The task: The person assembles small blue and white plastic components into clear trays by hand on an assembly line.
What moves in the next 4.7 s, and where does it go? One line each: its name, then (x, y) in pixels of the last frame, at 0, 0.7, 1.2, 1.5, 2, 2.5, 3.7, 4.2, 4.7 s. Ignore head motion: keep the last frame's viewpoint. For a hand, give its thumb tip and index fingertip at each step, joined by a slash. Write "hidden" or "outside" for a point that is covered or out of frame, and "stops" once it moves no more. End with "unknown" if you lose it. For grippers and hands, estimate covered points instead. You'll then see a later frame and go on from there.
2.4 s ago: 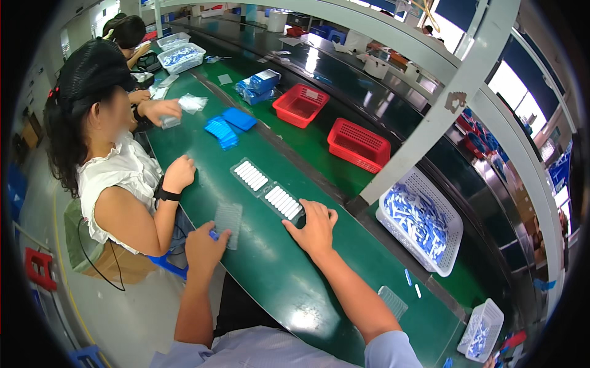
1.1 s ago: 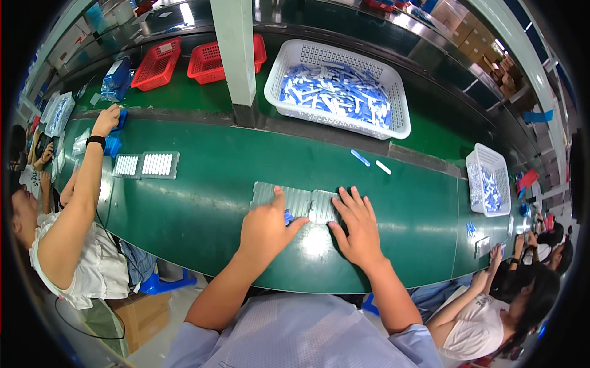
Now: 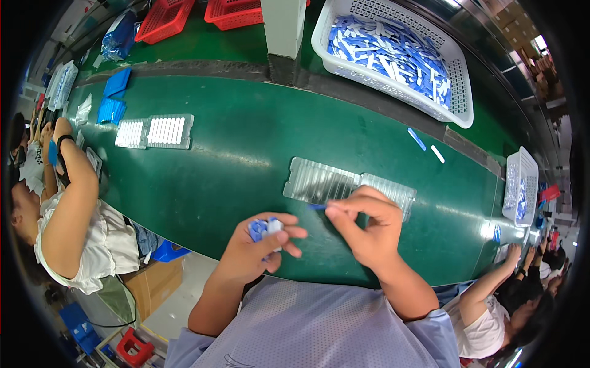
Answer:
bunch of blue and white plastic pieces: (265, 230) (266, 238) (268, 242) (269, 245) (266, 248) (270, 248) (264, 225) (261, 223) (249, 229)
blue and white plastic piece: (319, 207) (299, 181) stops
blue and white plastic piece: hidden hidden hidden hidden hidden (298, 241) (313, 189) (307, 182) (306, 183)
left hand: (286, 237)/(297, 222) (285, 246)/(284, 208) (286, 245)/(288, 222) (287, 248)/(292, 232) (286, 254)/(295, 244) (289, 248)/(297, 235) (276, 224)/(280, 213) (273, 221)/(277, 209) (262, 225)/(266, 213)
right hand: (328, 214)/(330, 209) (295, 236)/(290, 219) (291, 240)/(294, 233) (294, 241)/(293, 229) (299, 259)/(300, 250) (303, 249)/(305, 245) (318, 199)/(320, 193) (304, 216)/(312, 190) (322, 188)/(325, 187)

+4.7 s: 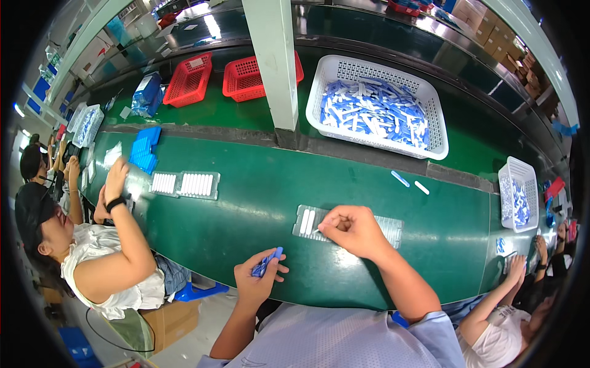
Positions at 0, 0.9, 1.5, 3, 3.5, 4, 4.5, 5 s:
bunch of blue and white plastic pieces: (266, 263) (268, 264) (270, 262) (279, 264) (276, 260) (282, 256) (293, 254) (295, 248)
blue and white plastic piece: hidden (308, 228) (327, 223) (326, 230) stops
left hand: (277, 259)/(280, 250) (279, 261)/(282, 252) (282, 259)/(285, 251) (293, 260)/(296, 252) (292, 258)/(295, 249) (296, 254)/(299, 245) (306, 256)/(309, 243) (307, 250)/(311, 236)
right hand: (324, 227)/(326, 226) (314, 226)/(313, 230) (326, 248)/(325, 237) (333, 224)/(333, 218) (328, 216)/(328, 189) (487, 166)/(493, 156) (491, 171)/(499, 159) (458, 161)/(474, 146)

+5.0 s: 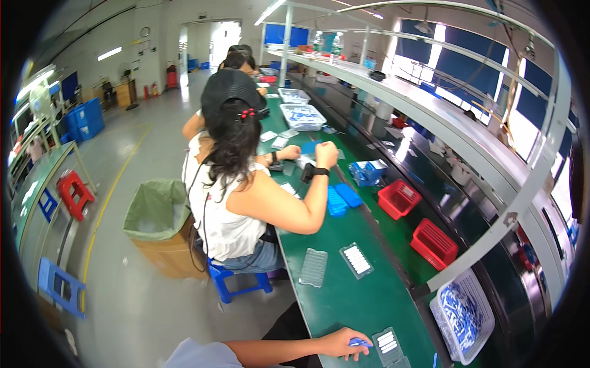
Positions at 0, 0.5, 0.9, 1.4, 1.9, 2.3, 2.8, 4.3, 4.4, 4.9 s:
bunch of blue and white plastic pieces: (360, 342) (362, 339) (361, 338) (361, 338) (365, 338) (368, 333) (350, 337) (350, 361) (349, 357) (365, 350)
blue and white plastic piece: hidden hidden hidden hidden hidden hidden hidden (358, 367) (376, 363) (399, 359)

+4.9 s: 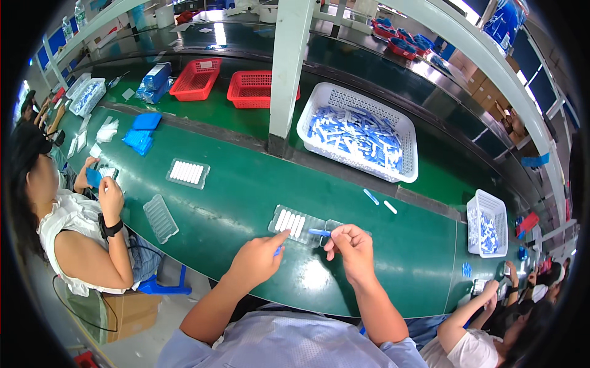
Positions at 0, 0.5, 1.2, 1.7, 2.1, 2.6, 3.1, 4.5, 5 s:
bunch of blue and white plastic pieces: (277, 250) (296, 235) (282, 237) (281, 239) (281, 242) (276, 245) stops
blue and white plastic piece: (320, 233) (328, 225) (313, 219) (316, 221) (312, 225) stops
left hand: (282, 249)/(289, 231) (292, 245)/(300, 227) (286, 240)/(292, 229) (287, 241)/(292, 232) (286, 243)/(292, 236) stops
right hand: (335, 232)/(333, 235) (343, 222)/(343, 220) (315, 207)/(319, 201) (320, 212)/(320, 203) (318, 215)/(318, 208) (313, 217)/(315, 209) stops

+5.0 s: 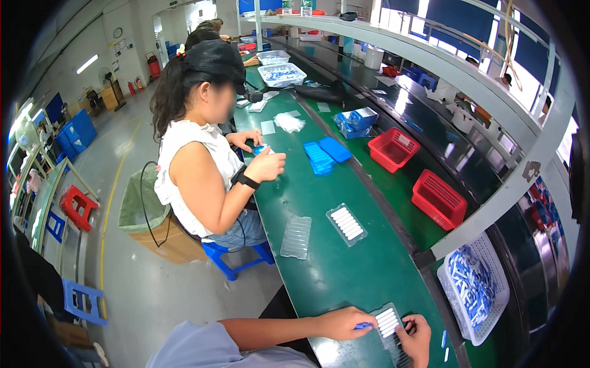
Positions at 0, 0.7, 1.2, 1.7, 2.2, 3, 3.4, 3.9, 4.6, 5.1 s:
bunch of blue and white plastic pieces: (363, 326) (362, 325) (361, 326) (359, 323) (361, 322) (354, 316) (352, 331) (345, 323) (354, 342) (354, 341)
blue and white plastic piece: hidden hidden hidden hidden hidden hidden (367, 340) (392, 332) (398, 334) (398, 334)
blue and white plastic piece: hidden hidden hidden hidden hidden hidden hidden hidden (367, 352) (384, 353)
left hand: (370, 330)/(378, 327) (371, 330)/(377, 327) (370, 330)/(375, 328) (368, 327)/(375, 324) (371, 328)/(377, 325) (361, 324)/(370, 316) (357, 342)/(365, 338) (350, 334)/(361, 325) (359, 351)/(371, 343) (360, 349)/(366, 347)
right hand: (399, 329)/(406, 323) (399, 330)/(406, 323) (394, 332)/(404, 324) (398, 327)/(404, 322) (399, 322)/(406, 323) (380, 353)/(397, 345) (374, 347)/(381, 342) (378, 343)/(382, 342) (371, 356)/(373, 352) (380, 356)/(389, 345)

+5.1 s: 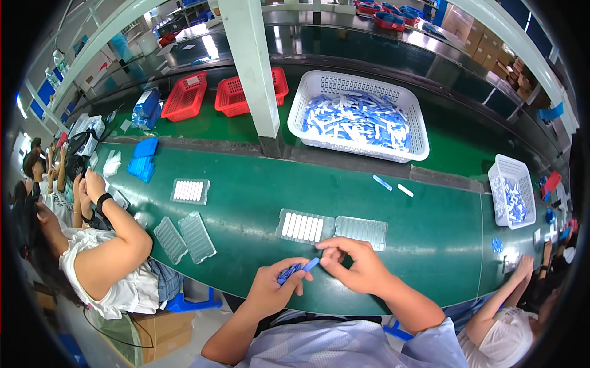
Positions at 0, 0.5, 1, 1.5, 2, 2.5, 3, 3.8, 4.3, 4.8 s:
bunch of blue and white plastic pieces: (291, 271) (287, 269) (302, 272) (286, 268) (289, 273) (291, 272) (305, 277) (307, 275) stops
blue and white plastic piece: (324, 258) (328, 230) stops
blue and white plastic piece: hidden hidden (319, 271) (350, 232) (349, 231) (344, 231) stops
blue and white plastic piece: hidden hidden hidden hidden hidden hidden (350, 240) (334, 245) (356, 222) (349, 234)
left hand: (304, 272)/(310, 264) (298, 268)/(304, 262) (312, 270)/(320, 263) (296, 263)/(306, 254) (298, 271)/(310, 260) (302, 270)/(313, 259) (320, 278)/(331, 271) (317, 274)/(330, 264) (322, 276)/(333, 264) (321, 278)/(333, 266)
right hand: (325, 263)/(320, 248) (337, 241)/(336, 233) (330, 260)/(329, 256) (355, 226)/(357, 230) (355, 235)/(359, 228) (343, 248)/(350, 242) (356, 234)/(354, 236) (341, 254)/(342, 241) (367, 219)/(366, 218) (354, 228)/(351, 210)

